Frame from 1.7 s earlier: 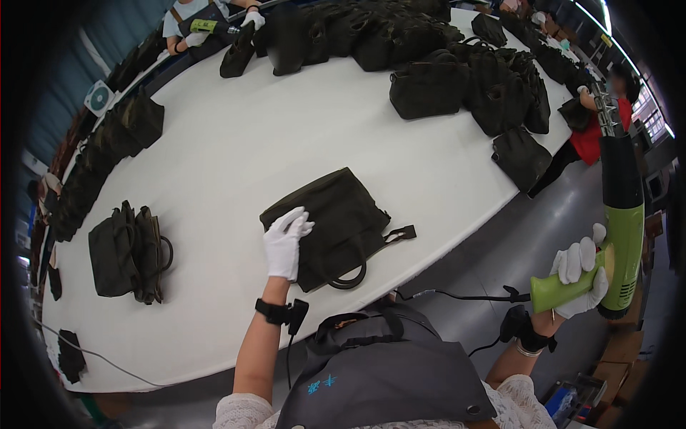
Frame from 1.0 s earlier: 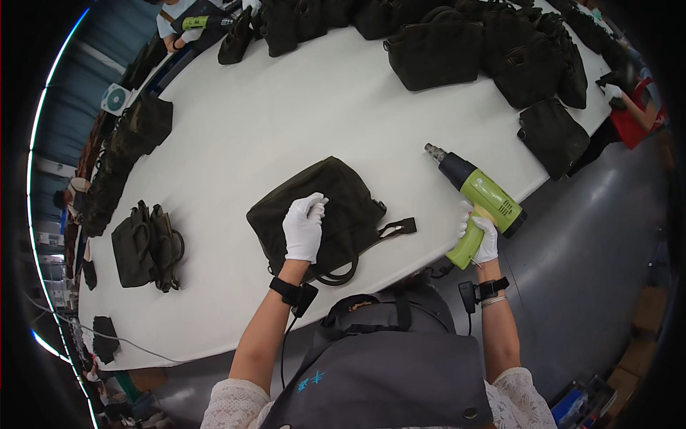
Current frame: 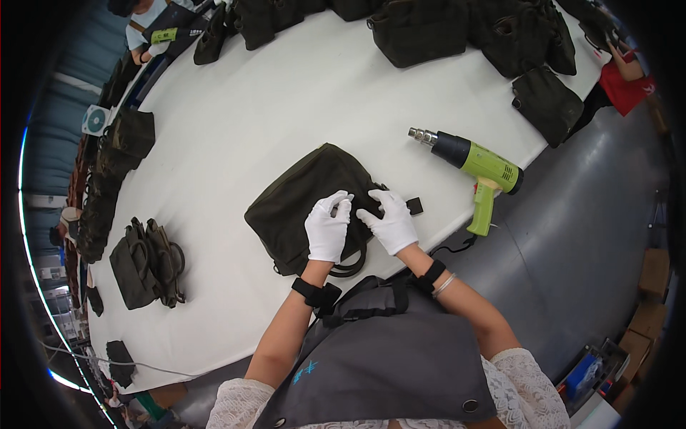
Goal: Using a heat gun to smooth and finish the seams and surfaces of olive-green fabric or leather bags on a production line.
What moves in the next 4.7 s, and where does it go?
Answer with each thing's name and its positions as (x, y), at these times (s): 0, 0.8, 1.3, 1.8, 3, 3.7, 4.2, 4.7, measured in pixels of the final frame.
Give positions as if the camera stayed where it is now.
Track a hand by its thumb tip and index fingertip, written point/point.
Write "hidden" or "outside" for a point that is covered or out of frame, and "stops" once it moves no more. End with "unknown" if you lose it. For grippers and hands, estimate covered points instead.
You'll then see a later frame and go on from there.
left hand: (344, 201)/(343, 194) (352, 202)/(351, 197) (346, 196)/(346, 192) (342, 189)/(341, 185) (343, 192)/(341, 188) (352, 204)/(351, 201) (333, 175)/(332, 171) (325, 163)/(323, 160)

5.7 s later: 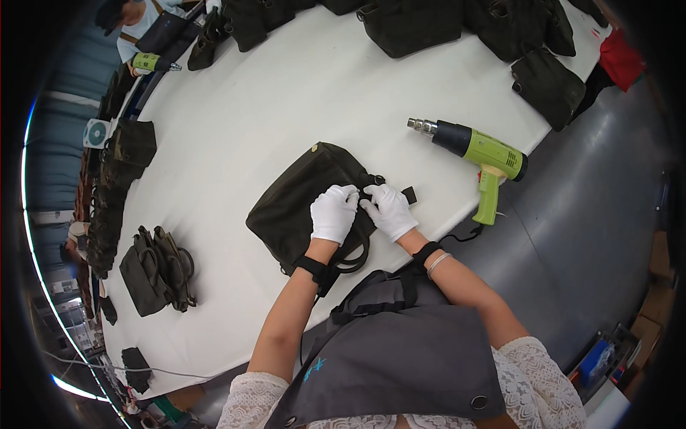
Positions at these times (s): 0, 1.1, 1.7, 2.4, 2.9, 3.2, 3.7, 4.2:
green and black heat gun: (487, 151) hidden (488, 140) (477, 141) (520, 111) (593, 85) (525, 125) (353, 253)
left hand: (355, 193)/(352, 192) (238, 312)/(239, 312) (265, 334)/(252, 343) (334, 297)/(320, 302) (317, 316)/(307, 328) (288, 328)/(296, 339) (279, 322)/(291, 334) (279, 322)/(292, 334)
right hand: (364, 202)/(368, 193) (388, 185)/(386, 168) (500, 165)/(521, 163) (478, 180)/(479, 171) (511, 168)/(507, 139) (576, 152)/(565, 104) (517, 229)/(514, 183) (399, 298)/(385, 291)

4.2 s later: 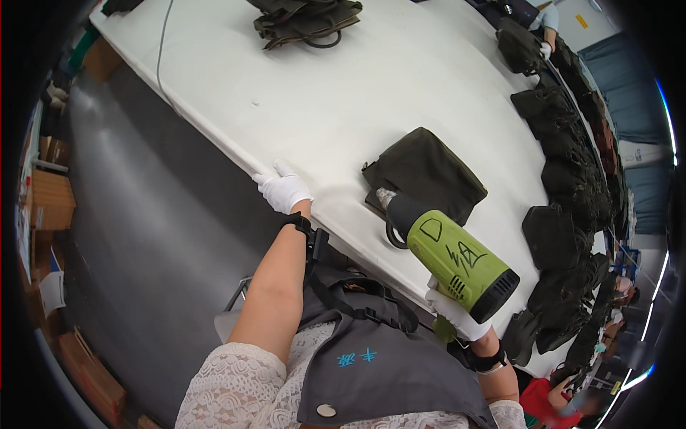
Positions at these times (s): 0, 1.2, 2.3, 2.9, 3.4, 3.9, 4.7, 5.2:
green and black heat gun: (445, 249) (463, 268) (483, 291) (489, 283) (507, 265) (513, 262) (513, 259) (496, 279)
right hand: (431, 302)/(434, 288) (449, 315)/(454, 302) (460, 323)/(464, 316) (474, 314)/(478, 305) (485, 302)/(488, 295) (489, 300)/(493, 293) (492, 293)/(496, 287) (480, 310)/(484, 304)

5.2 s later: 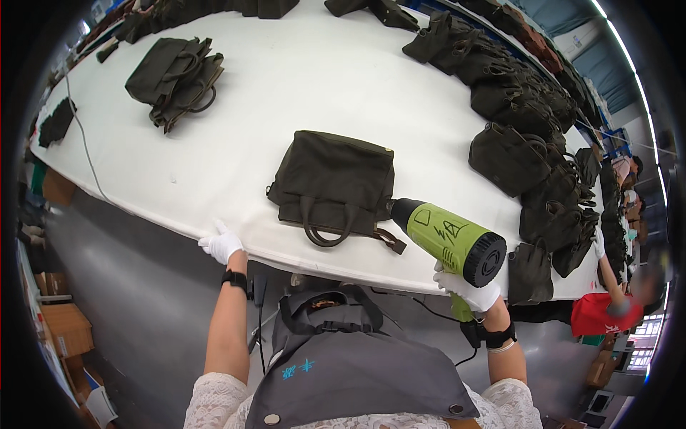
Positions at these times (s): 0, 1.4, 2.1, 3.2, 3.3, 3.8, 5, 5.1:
green and black heat gun: (442, 234) (456, 245) (485, 247) (456, 251) (465, 265) (456, 196) (331, 233) (298, 230)
olive-green handbag: (333, 182) (290, 175) (221, 170) (212, 166) (213, 162) (203, 126) (268, 169) (268, 169)
left hand: (218, 222)/(201, 239) (229, 227)/(238, 219) (183, 200)/(179, 187) (179, 188)/(185, 176) (183, 184)/(186, 170) (193, 196)/(185, 187) (219, 264)/(222, 261) (219, 261)/(223, 256)
right hand: (439, 274)/(441, 266) (444, 305)/(449, 279) (457, 313)/(462, 265) (449, 310)/(451, 297) (436, 305)/(436, 296) (373, 245)/(370, 232) (337, 281)/(336, 269) (305, 278)/(302, 263)

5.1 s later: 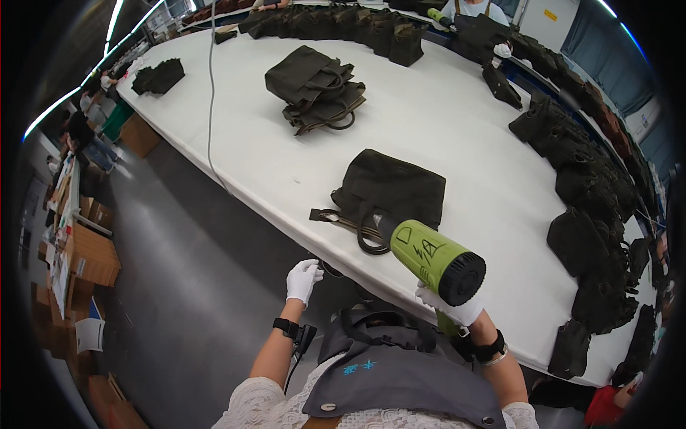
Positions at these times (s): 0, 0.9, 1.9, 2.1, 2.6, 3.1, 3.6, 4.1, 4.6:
green and black heat gun: (426, 254) (444, 212) hidden hidden hidden (600, 409) (597, 340) hidden hidden
olive-green handbag: (391, 194) (391, 194) (415, 196) (484, 243) (565, 259) stops
left hand: (314, 264)/(318, 261) (215, 216)/(211, 209) (409, 232)/(411, 228) (497, 211)/(496, 210) (592, 244)/(597, 236) (536, 236)/(548, 215) (365, 145)/(366, 134) (333, 99)/(334, 98) (338, 86)/(328, 86)
right hand: (419, 295)/(420, 282) (429, 250)/(420, 237) (596, 404)/(617, 392) unknown

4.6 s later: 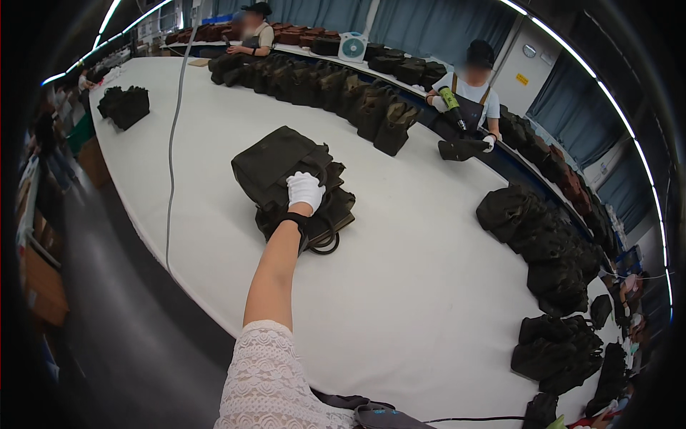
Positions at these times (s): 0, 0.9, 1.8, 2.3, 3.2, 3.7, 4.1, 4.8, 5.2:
green and black heat gun: hidden hidden (579, 409) (565, 421) outside outside (554, 417) (451, 410) (443, 402)
olive-green handbag: (279, 167) (413, 320) (452, 379) (451, 376) (447, 346) (463, 329) (461, 364) (447, 360) (440, 353)
left hand: (324, 190)/(312, 187) (376, 341)/(378, 340) (384, 377)/(381, 358) (429, 341)/(430, 341) (408, 320)/(402, 317) (472, 290)/(473, 282) (413, 395)/(417, 390) (336, 338)/(335, 327) (363, 358)/(365, 352)

